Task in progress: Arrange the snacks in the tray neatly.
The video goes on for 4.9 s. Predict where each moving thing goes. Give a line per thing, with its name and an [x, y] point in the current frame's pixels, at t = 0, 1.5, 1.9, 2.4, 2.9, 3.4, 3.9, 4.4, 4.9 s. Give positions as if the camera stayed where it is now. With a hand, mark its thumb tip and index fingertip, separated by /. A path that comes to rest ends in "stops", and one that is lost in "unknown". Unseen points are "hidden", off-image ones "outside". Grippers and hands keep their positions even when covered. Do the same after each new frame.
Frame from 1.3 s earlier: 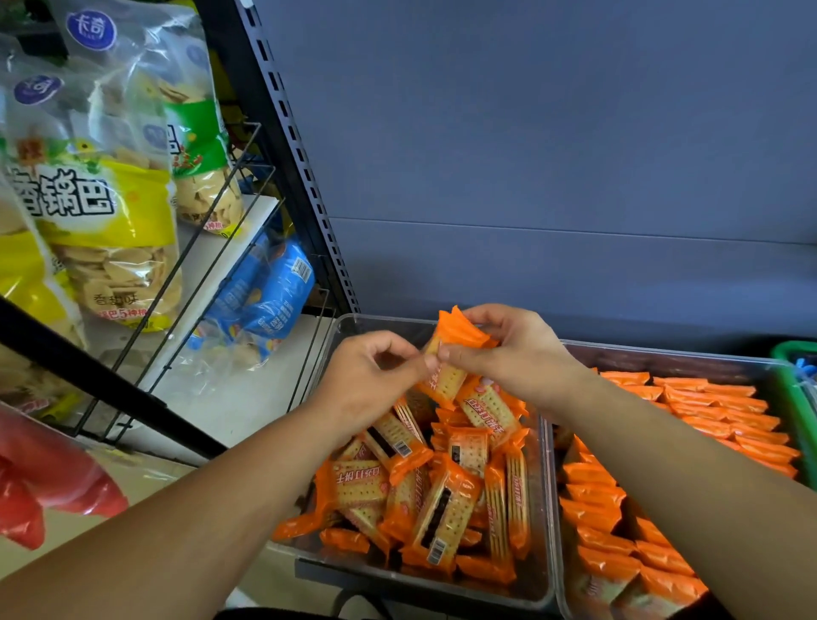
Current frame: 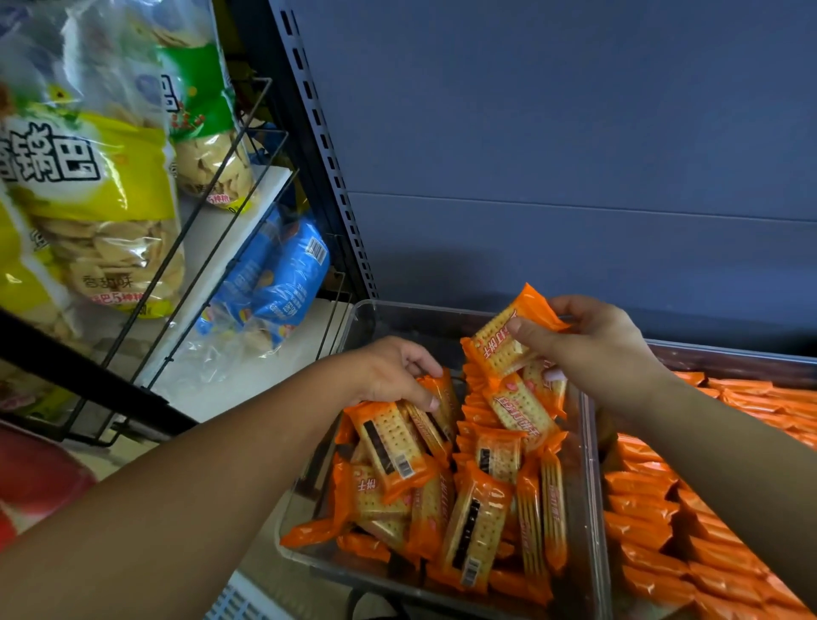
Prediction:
stack of orange cracker packets: [513, 335] [444, 359] [440, 359] [441, 357] [444, 360] [443, 361] [443, 360] [441, 366] [441, 366]
orange cracker packet: [391, 446] [403, 424] [415, 421] [403, 383] [400, 349] [408, 353] [401, 340] stops
orange cracker packet: hidden hidden hidden hidden [375, 435] [375, 435] [375, 435] [391, 448] [415, 350]
left hand: [437, 408]/[441, 376] [397, 441]/[389, 402] [406, 413]/[403, 394] [385, 382]/[387, 345] [382, 347]/[403, 323] [383, 340]/[400, 324] [422, 381]/[418, 370] [427, 432]/[431, 406] [413, 358]/[412, 340]
right hand: [514, 320]/[525, 310] [433, 358]/[434, 321] [450, 362]/[441, 332] [439, 357]/[453, 336] [448, 347]/[461, 331] [452, 344]/[461, 332] [461, 345]/[466, 339] [463, 351]/[458, 353] [448, 359]/[440, 336]

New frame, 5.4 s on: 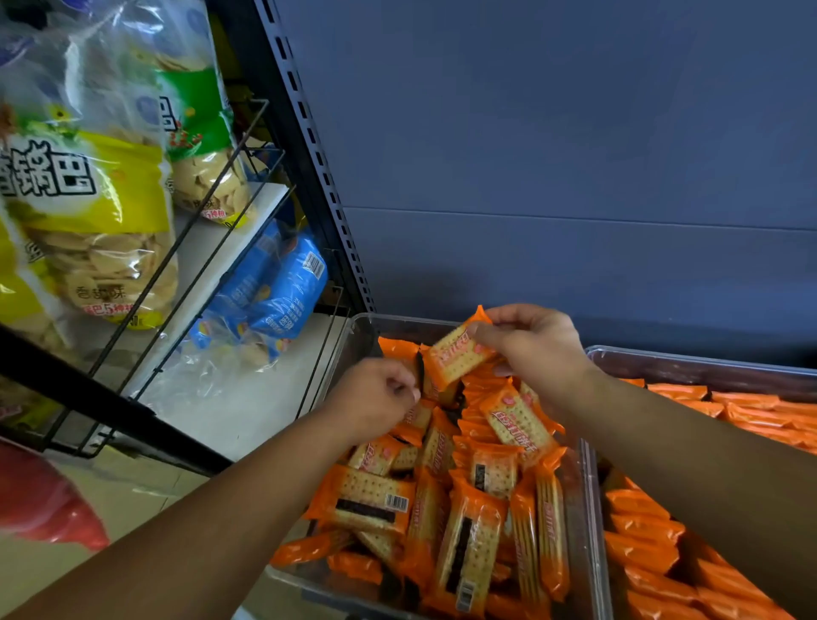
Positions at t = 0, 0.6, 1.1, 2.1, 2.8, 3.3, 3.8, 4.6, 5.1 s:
orange cracker packet: [460, 350] [447, 361] [420, 353] [385, 368] stops
orange cracker packet: [412, 419] [393, 355] [394, 380] [372, 393] [375, 383] stops
orange cracker packet: [438, 445] [438, 445] [438, 445] [438, 445] [438, 445] [441, 442] [426, 431] [455, 414] [475, 394]
orange cracker packet: hidden hidden hidden hidden hidden hidden hidden [417, 437] [396, 482]
left hand: [420, 387]/[414, 386] [391, 368]/[384, 344] [393, 388]/[399, 361] [362, 416]/[366, 396] [384, 445]/[362, 442] [446, 456]/[424, 434] [423, 448]/[406, 408] [462, 498]/[451, 414] [381, 518]/[390, 486]
right hand: [469, 325]/[476, 318] [465, 325]/[464, 324] [403, 359]/[411, 341] [382, 378]/[385, 334] [423, 359]/[421, 346] [476, 373]/[473, 378] [467, 370]/[464, 378] [444, 413]/[440, 379] [452, 384]/[476, 360]

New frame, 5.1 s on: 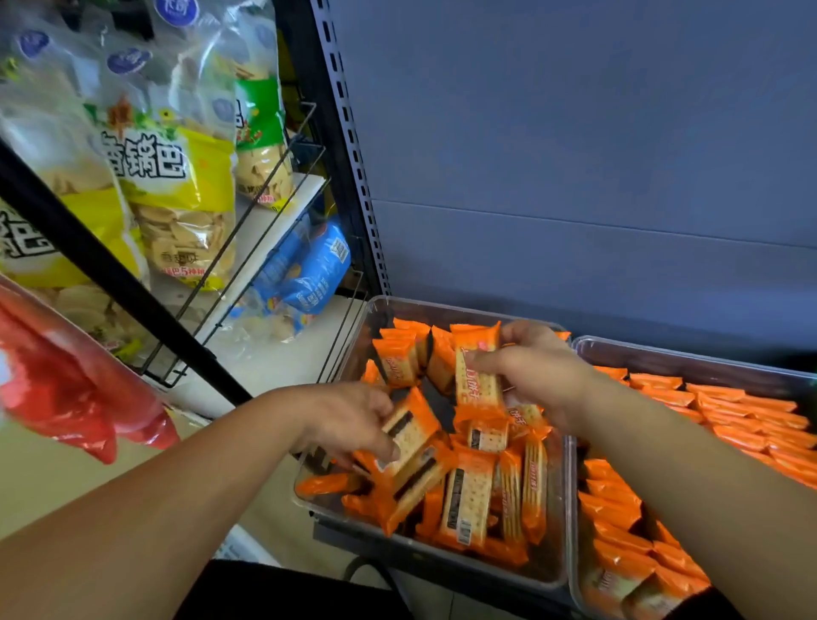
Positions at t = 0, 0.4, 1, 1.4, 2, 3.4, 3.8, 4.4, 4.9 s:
orange cracker packet: [477, 367] [471, 364] [486, 342] [502, 346] [501, 338] [446, 365] [441, 369] [446, 370] hidden
orange cracker packet: [406, 435] [417, 355] [442, 330] [489, 361] [486, 352] [446, 382] [440, 383] [442, 401] [442, 401]
orange cracker packet: hidden [424, 416] [424, 416] [424, 416] [428, 421] [368, 345] [384, 357] [392, 359] [392, 359]
left hand: [392, 462]/[400, 438] [429, 399]/[399, 373] [438, 351]/[431, 322] [435, 387]/[431, 383] [411, 425]/[423, 403] [374, 350]/[369, 336] [382, 363]/[384, 349] [434, 389]/[429, 377] [388, 396]/[375, 380]
right hand: [458, 357]/[480, 339] [474, 353]/[485, 333] [497, 329]/[490, 323] [478, 334]/[493, 327] [486, 333]/[503, 322] [441, 371]/[441, 333] [434, 375]/[443, 332] [476, 359]/[470, 348] [421, 373]/[432, 374]

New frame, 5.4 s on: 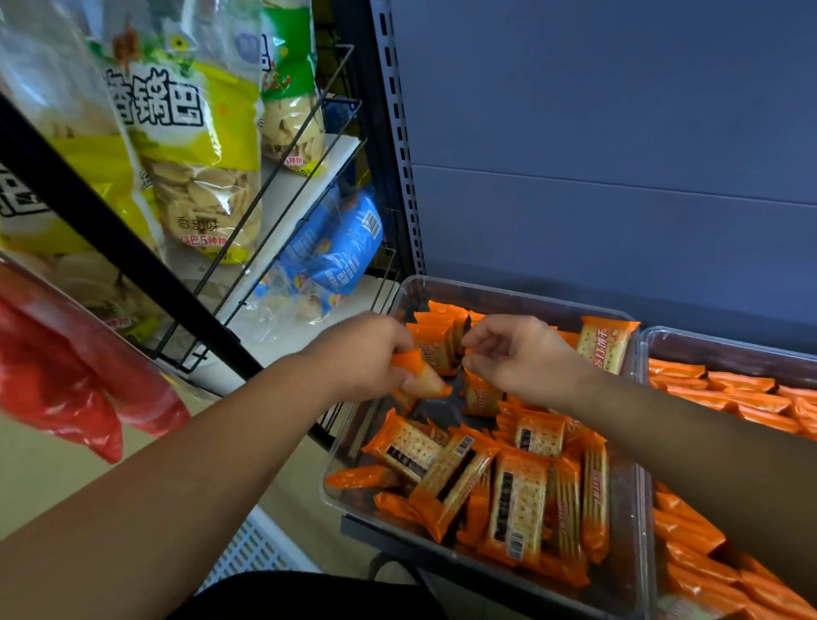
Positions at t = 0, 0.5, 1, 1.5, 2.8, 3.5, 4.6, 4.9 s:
orange cracker packet: [419, 375] [492, 315] [508, 319] [548, 313] [494, 310] [419, 348] [429, 363] [429, 363]
orange cracker packet: [403, 399] [406, 385] [412, 343] [464, 308] [469, 332] [414, 367] [431, 378] [431, 378]
orange cracker packet: [406, 449] [406, 449] [406, 449] [406, 449] [406, 449] [406, 449] [405, 471] [404, 470]
left hand: [413, 367]/[409, 363] [406, 395]/[422, 356] [392, 351]/[398, 347] [398, 294]/[393, 272] [466, 350]/[483, 309] [370, 393]/[377, 351] [439, 441]/[435, 433] [463, 489]/[451, 410]
right hand: [461, 360]/[458, 346] [484, 342]/[503, 330] [489, 306]/[487, 310] [538, 320]/[546, 302] [474, 315]/[481, 304] [408, 361]/[417, 333] [458, 413]/[477, 409] [453, 401]/[468, 400]

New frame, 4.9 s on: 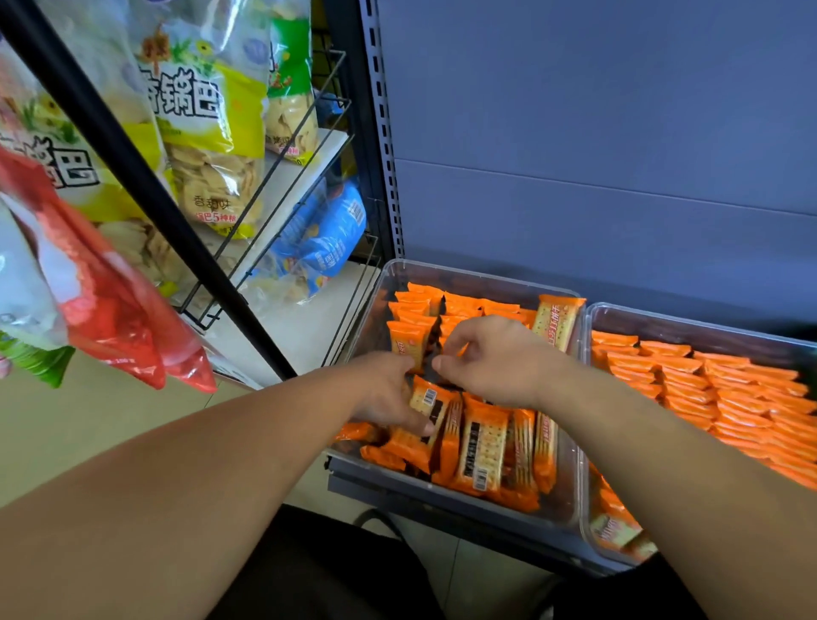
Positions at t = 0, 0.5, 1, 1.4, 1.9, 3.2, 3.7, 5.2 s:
orange cracker packet: [387, 420] [386, 414] [455, 291] [439, 306] [439, 258] [411, 342] [404, 359] [404, 352]
orange cracker packet: [421, 422] [405, 387] [489, 292] [525, 271] [505, 292] [458, 341] [452, 366] [452, 370]
orange cracker packet: hidden hidden [394, 416] [394, 416] [394, 416] [394, 416] [394, 416] [405, 432]
left hand: [438, 435]/[428, 375] [417, 402]/[407, 372] [455, 311]/[455, 277] [425, 304]/[438, 285] [427, 279]/[428, 236] [394, 342]/[415, 332] [388, 346]/[402, 332] [419, 450]/[451, 400]
right hand: [430, 358]/[442, 359] [427, 352]/[430, 342] [501, 275]/[481, 278] [501, 278]/[522, 275] [507, 282]/[517, 268] [458, 336]/[463, 306] [459, 360]/[451, 337] [479, 351]/[479, 346]

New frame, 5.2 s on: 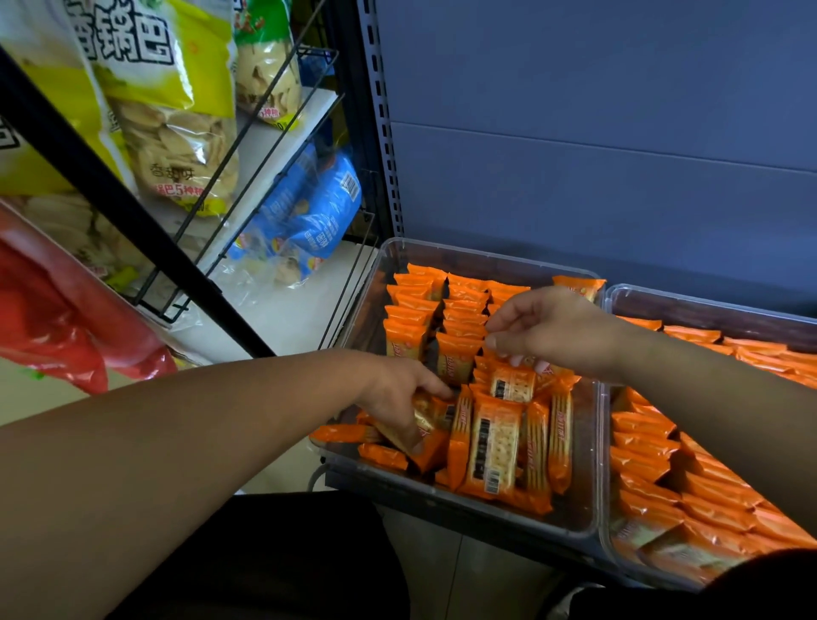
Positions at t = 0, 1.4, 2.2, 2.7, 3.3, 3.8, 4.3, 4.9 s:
orange cracker packet: [406, 428] [502, 293] [456, 359] hidden hidden [458, 371] hidden hidden
orange cracker packet: hidden [414, 350] [415, 360] [399, 361] stops
orange cracker packet: hidden [391, 422] [391, 422] [386, 414] [365, 366] [430, 326] [464, 335] [446, 360]
orange cracker packet: hidden [436, 410] [436, 410] [436, 410] [436, 410] [436, 410] [439, 417] [368, 379]
left hand: [421, 447]/[455, 392] [428, 377]/[406, 342] [405, 406]/[395, 376] [382, 420]/[386, 415] [343, 345]/[350, 345] [383, 347]/[386, 334] [430, 408]/[432, 379] [360, 357]/[358, 331]
right hand: [487, 340]/[487, 334] [504, 271]/[533, 232] [447, 346]/[441, 329] [408, 368]/[405, 340] [385, 328]/[396, 311] [446, 303]/[447, 296] [464, 305]/[455, 282] [446, 344]/[442, 317]

